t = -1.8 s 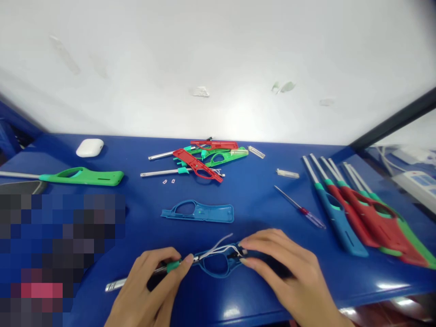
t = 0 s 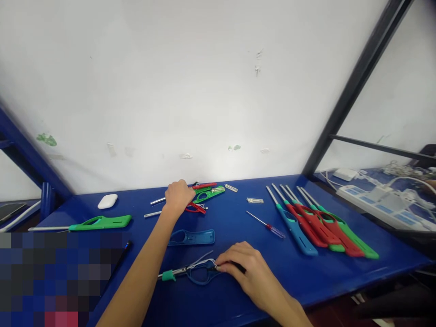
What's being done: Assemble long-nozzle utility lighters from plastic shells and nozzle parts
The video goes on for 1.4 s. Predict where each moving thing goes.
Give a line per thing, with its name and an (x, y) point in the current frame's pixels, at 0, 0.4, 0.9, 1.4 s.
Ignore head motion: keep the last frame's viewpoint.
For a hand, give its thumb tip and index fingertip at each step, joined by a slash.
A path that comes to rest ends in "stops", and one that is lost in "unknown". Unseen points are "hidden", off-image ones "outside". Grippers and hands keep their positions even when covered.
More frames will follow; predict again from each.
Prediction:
small green plastic trigger: hidden (190, 204) (166, 255) (191, 268)
left hand: (193, 191)/(186, 186) (190, 204)/(185, 204) (171, 253)/(172, 246) (190, 262)/(186, 267)

